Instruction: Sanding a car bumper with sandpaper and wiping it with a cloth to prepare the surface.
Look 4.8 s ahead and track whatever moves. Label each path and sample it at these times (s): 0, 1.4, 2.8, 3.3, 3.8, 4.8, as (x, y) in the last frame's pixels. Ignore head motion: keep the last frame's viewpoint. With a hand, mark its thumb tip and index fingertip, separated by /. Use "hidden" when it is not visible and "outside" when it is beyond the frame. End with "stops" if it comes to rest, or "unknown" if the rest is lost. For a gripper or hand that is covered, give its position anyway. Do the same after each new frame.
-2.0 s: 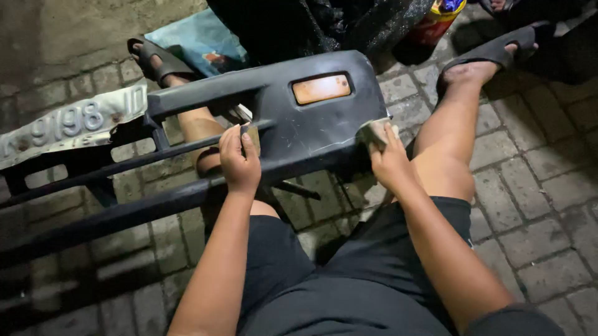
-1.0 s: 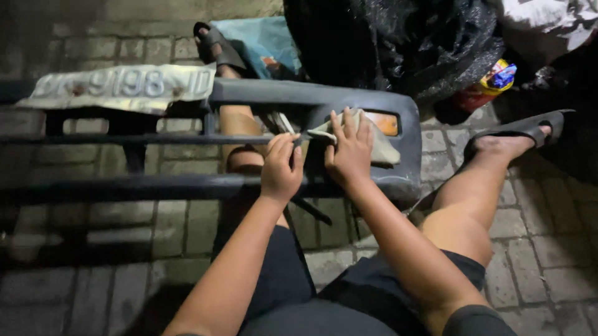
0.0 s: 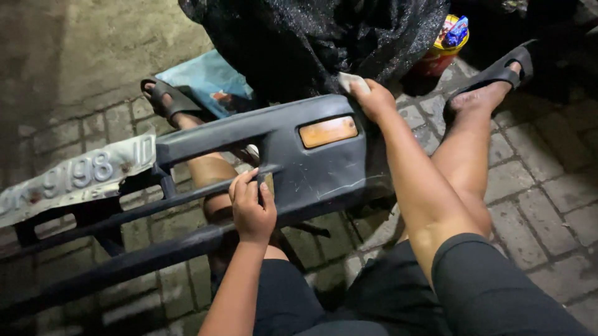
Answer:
beige wiping cloth: (353, 83) (371, 169) (337, 191) (332, 192) (335, 189) (344, 174)
left hand: (262, 184)/(261, 190) (262, 182)/(260, 188) (265, 181)/(260, 187) (268, 182)/(261, 189) (270, 183)/(263, 188) (274, 194)/(266, 192)
right hand: (351, 85)/(357, 83) (363, 175)/(386, 155) (318, 213)/(322, 166) (318, 212)/(322, 166) (318, 214)/(323, 167) (341, 193)/(345, 150)

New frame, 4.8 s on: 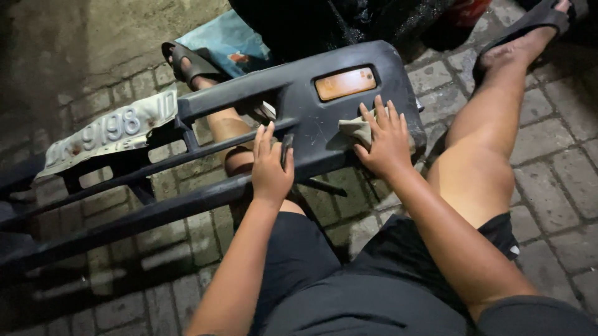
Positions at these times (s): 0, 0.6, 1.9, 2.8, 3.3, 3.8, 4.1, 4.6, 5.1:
beige wiping cloth: (361, 131) (362, 132) (362, 129) (362, 131) (376, 130) (335, 134) (303, 145) (304, 151) (300, 155)
small folded piece of sandpaper: (287, 146) (267, 132) (272, 143) (302, 168) (303, 168) (245, 171) stops
left hand: (290, 149)/(283, 147) (264, 132)/(266, 122) (288, 144)/(272, 124) (286, 179)/(296, 158) (293, 181)/(296, 158) (246, 176)/(249, 167) (240, 178)/(243, 168) stops
right hand: (358, 150)/(361, 105) (356, 151)/(361, 107) (358, 150)/(363, 108) (359, 152)/(364, 108) (370, 151)/(399, 103) (317, 151)/(330, 106) (288, 158)/(288, 128) (264, 168)/(273, 164) (270, 184)/(262, 163)

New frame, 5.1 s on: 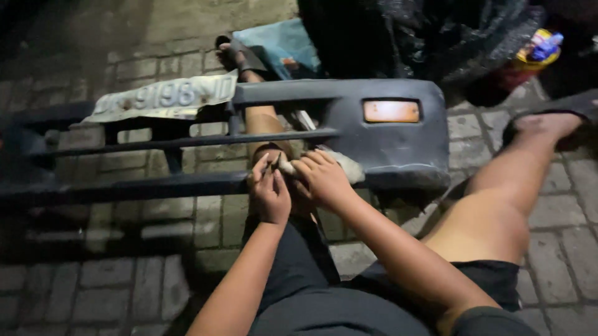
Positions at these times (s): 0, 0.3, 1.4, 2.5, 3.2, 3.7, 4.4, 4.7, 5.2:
beige wiping cloth: (332, 165) (316, 164) (391, 152) (387, 151) (387, 149) (389, 152) stops
small folded piece of sandpaper: (276, 163) (281, 163) (366, 131) (349, 150) (355, 160) (357, 162) (346, 162) (336, 158) (314, 146)
left hand: (275, 171)/(277, 161) (282, 171)/(283, 158) (362, 142)/(361, 140) (348, 159)/(348, 157) (348, 172)/(358, 153) (350, 170)/(359, 152) (339, 169)/(348, 151) (329, 155)/(329, 152) (309, 151)/(301, 147)
right hand: (296, 185)/(294, 164) (329, 195)/(323, 169) (393, 191)/(401, 162) (361, 195)/(377, 152) (361, 182)/(374, 148) (361, 182)/(375, 149) (367, 194)/(375, 154) stops

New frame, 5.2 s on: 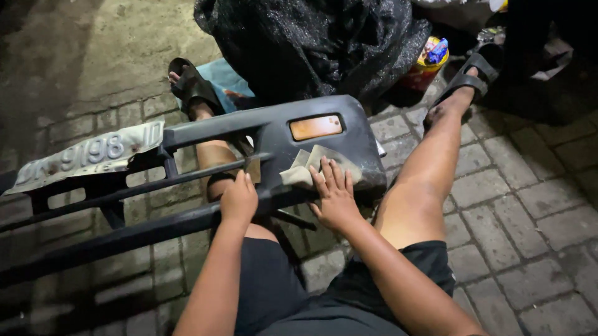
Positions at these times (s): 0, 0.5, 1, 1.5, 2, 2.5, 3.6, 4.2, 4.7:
beige wiping cloth: (318, 165) (318, 167) (312, 179) (310, 180) (371, 149) (299, 157) (309, 190) (308, 199) (308, 198)
small folded piece of sandpaper: (253, 170) (258, 174) (257, 185) (257, 180) (260, 157) (261, 155) (257, 151) (260, 161) (261, 161)
black car bumper with license plate: (204, 173) (204, 173) (202, 182) (204, 181) (201, 183) stops
left hand: (248, 176)/(242, 173) (254, 179)/(249, 176) (252, 190)/(249, 194) (253, 187)/(251, 194) (256, 161)/(255, 160) (256, 165)/(253, 159) (254, 162)/(252, 158) (255, 174)/(251, 168) (257, 175)/(252, 166)
right hand: (310, 206)/(312, 168) (308, 202)/(311, 170) (313, 202)/(311, 181) (314, 205)/(309, 178) (365, 164)/(385, 157) (306, 179)/(294, 149) (319, 213)/(303, 186) (317, 224)/(306, 189) (320, 228)/(308, 190)

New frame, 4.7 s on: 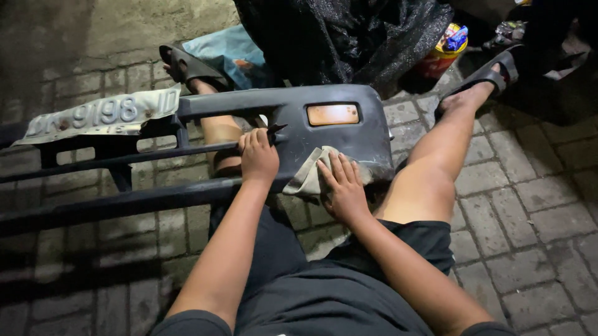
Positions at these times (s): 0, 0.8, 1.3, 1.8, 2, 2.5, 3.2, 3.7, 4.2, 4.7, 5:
beige wiping cloth: (319, 171) (373, 105) (278, 88) (405, 127) (395, 135) (296, 206) (350, 142) (301, 156) (370, 127) (328, 119) (353, 121)
right hand: (327, 201)/(319, 163) (366, 121)/(385, 110) (292, 102)/(288, 83) (395, 133)/(397, 148) (377, 153)/(382, 151) (320, 215)/(308, 206) (332, 159)/(340, 142) (318, 190)/(305, 163) (355, 151)/(386, 127) (320, 133)/(318, 117) (338, 135)/(341, 119)

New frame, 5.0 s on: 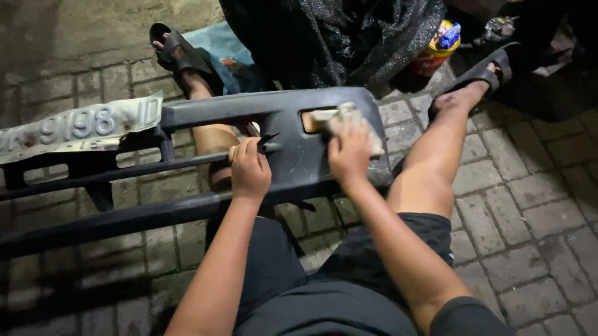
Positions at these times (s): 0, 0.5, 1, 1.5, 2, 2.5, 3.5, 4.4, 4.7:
beige wiping cloth: (349, 126) (358, 149) (305, 169) (352, 150) (365, 153) (329, 170) (354, 129) (338, 143) (332, 140)
small folded piece of sandpaper: (267, 141) (268, 140) (266, 139) (267, 140) (269, 141) (269, 140) (267, 141) (271, 145) (241, 149)
left hand: (258, 155)/(261, 140) (256, 153)/(262, 140) (255, 150)/(258, 137) (256, 154)/(259, 140) (258, 153)/(262, 140) (256, 153)/(262, 140) (254, 154)/(261, 142) (261, 160)/(267, 143) (233, 157)/(246, 163)
right hand: (334, 141)/(337, 125) (350, 168)/(350, 151) (299, 198)/(286, 185) (338, 168)/(340, 149) (360, 173)/(361, 153) (321, 199)/(314, 177) (325, 136)/(342, 120) (353, 162)/(348, 148) (330, 171)/(329, 140)

